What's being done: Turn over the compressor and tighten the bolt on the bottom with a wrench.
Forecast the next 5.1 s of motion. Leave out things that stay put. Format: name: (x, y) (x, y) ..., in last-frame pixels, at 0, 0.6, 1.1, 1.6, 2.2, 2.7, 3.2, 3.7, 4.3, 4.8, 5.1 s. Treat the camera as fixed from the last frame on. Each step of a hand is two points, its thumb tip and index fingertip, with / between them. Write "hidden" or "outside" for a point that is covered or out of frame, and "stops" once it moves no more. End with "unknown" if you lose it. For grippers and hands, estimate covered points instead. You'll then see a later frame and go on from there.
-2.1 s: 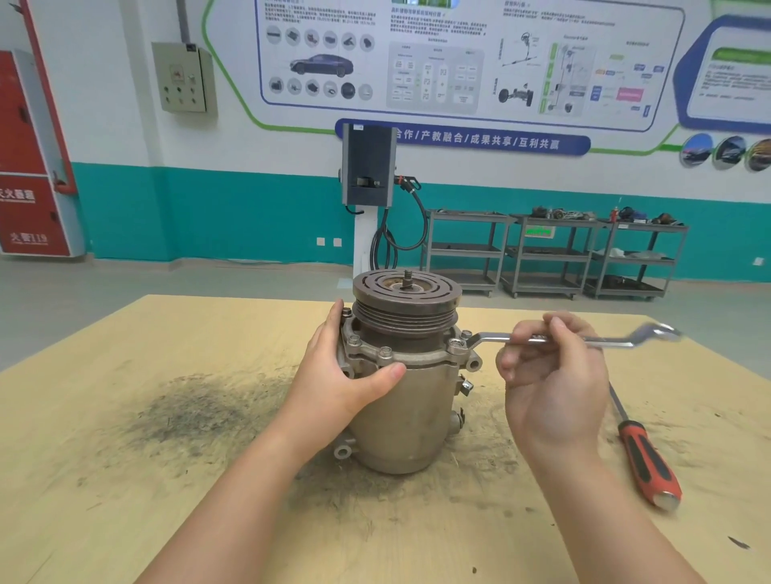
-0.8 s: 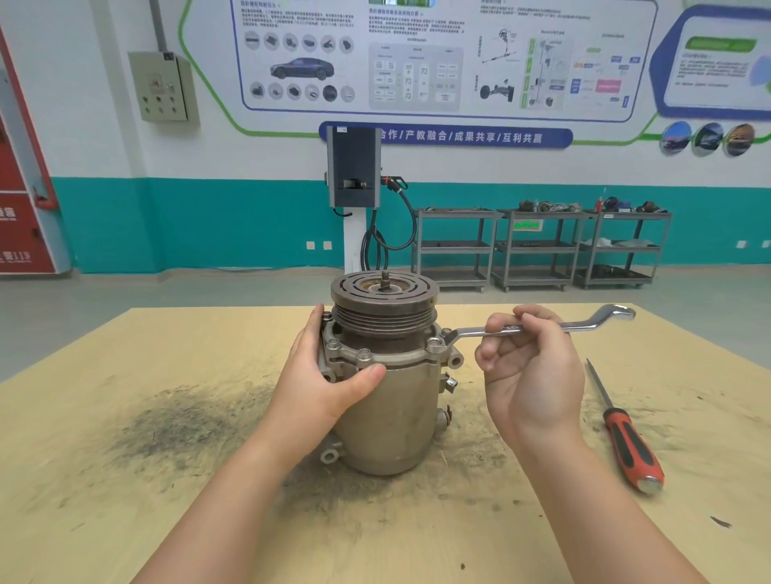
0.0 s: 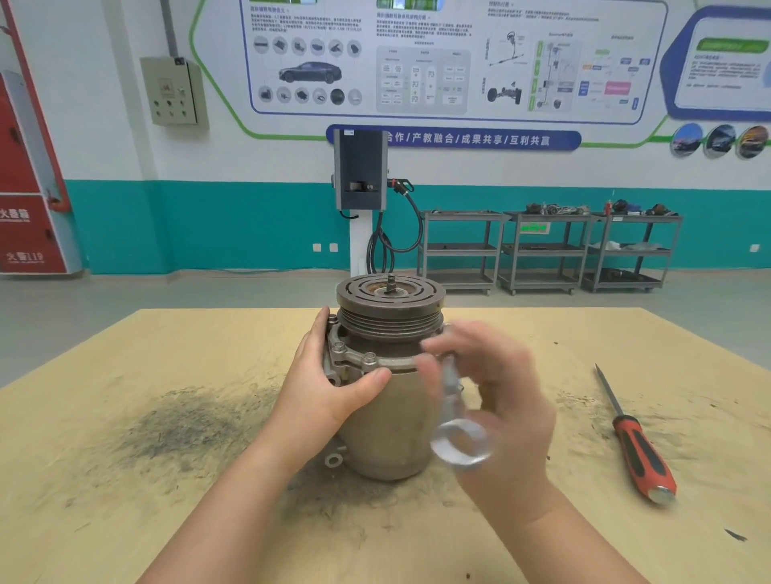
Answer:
silver offset ring wrench: (451, 388) (551, 338) (542, 338) (551, 361) (529, 402) (547, 335) (564, 373) (563, 355) (556, 342) (510, 386) (572, 336)
left hand: (398, 376)/(338, 300) (393, 376)/(334, 297) (395, 373)/(333, 298) (390, 373)/(331, 299) (384, 376)/(341, 304) (392, 392)/(334, 300) (399, 383)/(338, 302) stops
right hand: (428, 356)/(444, 324) (531, 333)/(534, 321) (522, 323)/(525, 315) (543, 331)/(534, 332) (492, 346)/(466, 353) (527, 316)/(524, 306) (521, 349)/(502, 341) (511, 325)/(524, 302) (518, 332)/(526, 324) (461, 338)/(450, 323) (534, 325)/(543, 308)

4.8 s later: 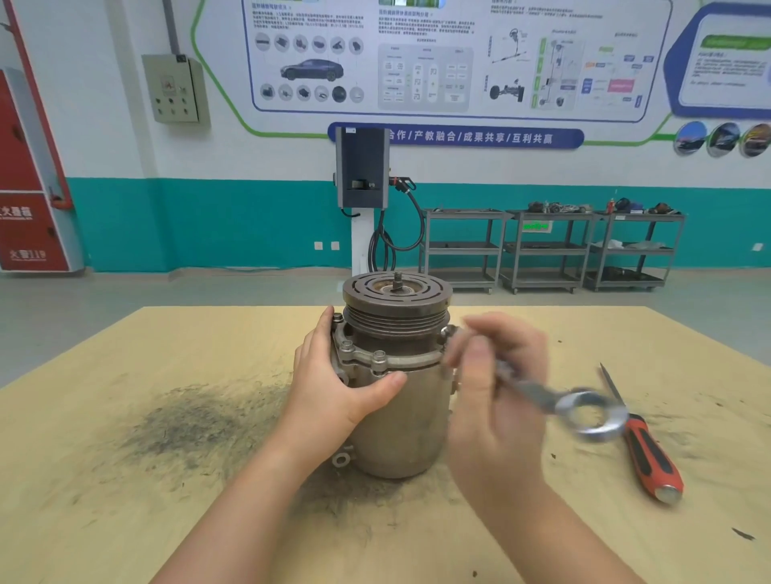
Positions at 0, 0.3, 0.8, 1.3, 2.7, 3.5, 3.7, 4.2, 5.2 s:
silver offset ring wrench: (520, 383) (581, 334) (549, 324) (553, 324) (558, 325) (590, 335) (564, 329) (569, 375) (554, 326)
left hand: (409, 379)/(340, 299) (409, 379)/(340, 298) (408, 380)/(342, 299) (408, 379)/(335, 298) (409, 372)/(331, 299) (411, 381)/(335, 298) (411, 379)/(335, 298) (411, 378)/(334, 298) (390, 350)/(358, 308)
right hand: (470, 335)/(460, 320) (541, 322)/(551, 306) (522, 316)/(525, 301) (523, 320)/(526, 308) (526, 323)/(528, 308) (550, 316)/(546, 309) (539, 323)/(538, 311) (517, 344)/(500, 338) (531, 322)/(533, 307)

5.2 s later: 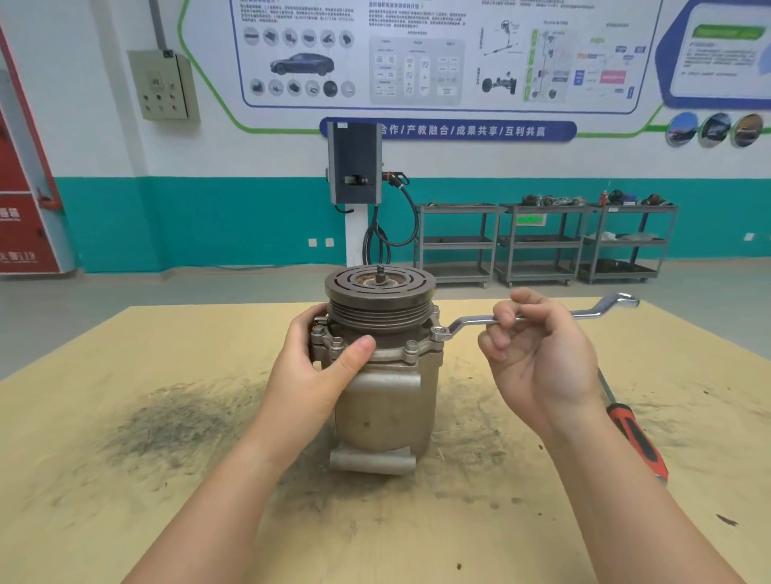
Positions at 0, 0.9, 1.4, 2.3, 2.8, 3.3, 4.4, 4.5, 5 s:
silver offset ring wrench: (537, 317) (558, 318) (558, 354) (545, 321) (515, 330) (527, 316) (503, 363) (571, 318) (540, 322)
left hand: (371, 343)/(340, 302) (383, 363)/(335, 299) stops
right hand: (515, 313)/(516, 298) (528, 305)/(536, 292) (522, 331)/(524, 323) (528, 306)/(531, 302) (499, 326)/(500, 310) (520, 291)/(508, 288) (447, 327)/(433, 330) (539, 288)/(509, 299) (545, 305)/(517, 317)

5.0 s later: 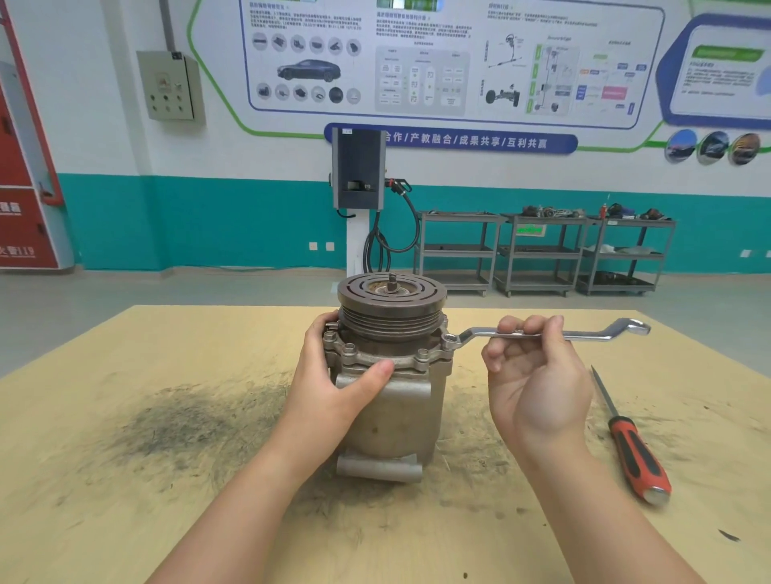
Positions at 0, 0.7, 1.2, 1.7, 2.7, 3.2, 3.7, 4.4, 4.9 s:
silver offset ring wrench: (549, 335) (559, 332) (561, 372) (562, 380) (394, 411) (568, 356) (557, 356) (568, 352) (566, 357)
left hand: (392, 366)/(352, 308) (391, 364)/(355, 308) (393, 365)/(354, 309) (390, 366)/(353, 310) (395, 368)/(356, 311) (390, 364)/(352, 309) (391, 366)/(351, 308) (392, 372)/(350, 309) (399, 388)/(348, 306)
right hand: (554, 317)/(526, 328) (540, 319)/(523, 318) (547, 324)/(535, 335) (521, 329)/(504, 324) (388, 378)/(387, 381) (536, 330)/(535, 321) (543, 324)/(539, 331) (557, 316)/(538, 330) (548, 318)/(530, 330)

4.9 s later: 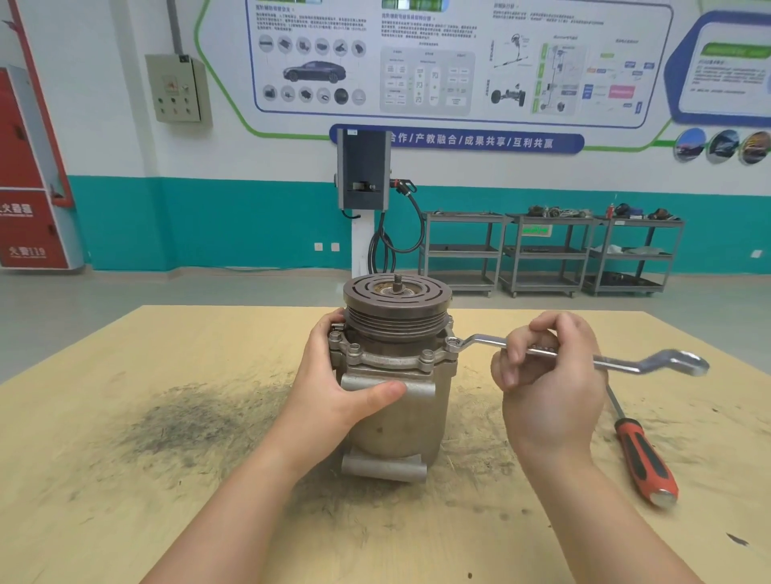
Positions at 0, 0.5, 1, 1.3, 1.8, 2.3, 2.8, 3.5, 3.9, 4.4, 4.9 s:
silver offset ring wrench: (571, 358) (572, 370) (563, 339) (542, 328) (548, 391) (575, 343) (551, 336) (550, 334) (512, 390) (557, 334) (556, 336)
right hand: (552, 319)/(534, 331) (540, 311)/(520, 317) (544, 305)/(531, 307) (518, 301)/(514, 303) (500, 351)/(483, 347) (527, 329)/(546, 305) (520, 327)/(525, 310) (520, 326)/(530, 316) (470, 343)/(462, 339) (520, 321)/(530, 309) (524, 328)/(528, 313)

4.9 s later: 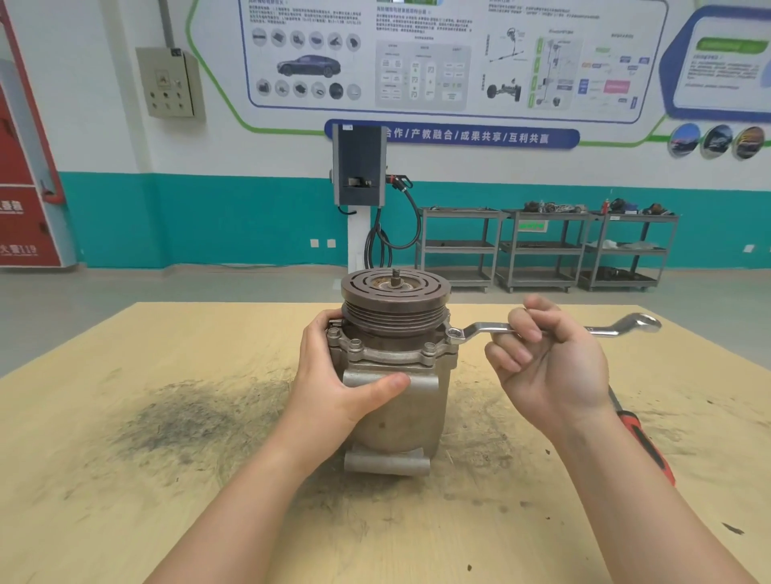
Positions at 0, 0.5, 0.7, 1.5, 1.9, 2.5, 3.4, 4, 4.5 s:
silver offset ring wrench: (554, 329) (542, 320) (558, 361) (532, 316) (449, 409) (529, 318) (594, 321) (524, 322) (450, 386)
left hand: (410, 380)/(355, 307) (409, 380)/(355, 308) (411, 381)/(353, 309) (397, 361)/(324, 283) (398, 360)/(343, 301) (400, 366)/(328, 285) (399, 364)/(330, 284) (400, 362)/(332, 286) (404, 365)/(335, 288)
right hand: (522, 321)/(527, 306) (513, 313)/(522, 301) (502, 332)/(498, 327) (504, 306)/(511, 294) (431, 378)/(429, 366) (514, 311)/(520, 302) (576, 292)/(549, 299) (510, 304)/(513, 309) (426, 353)/(411, 346)

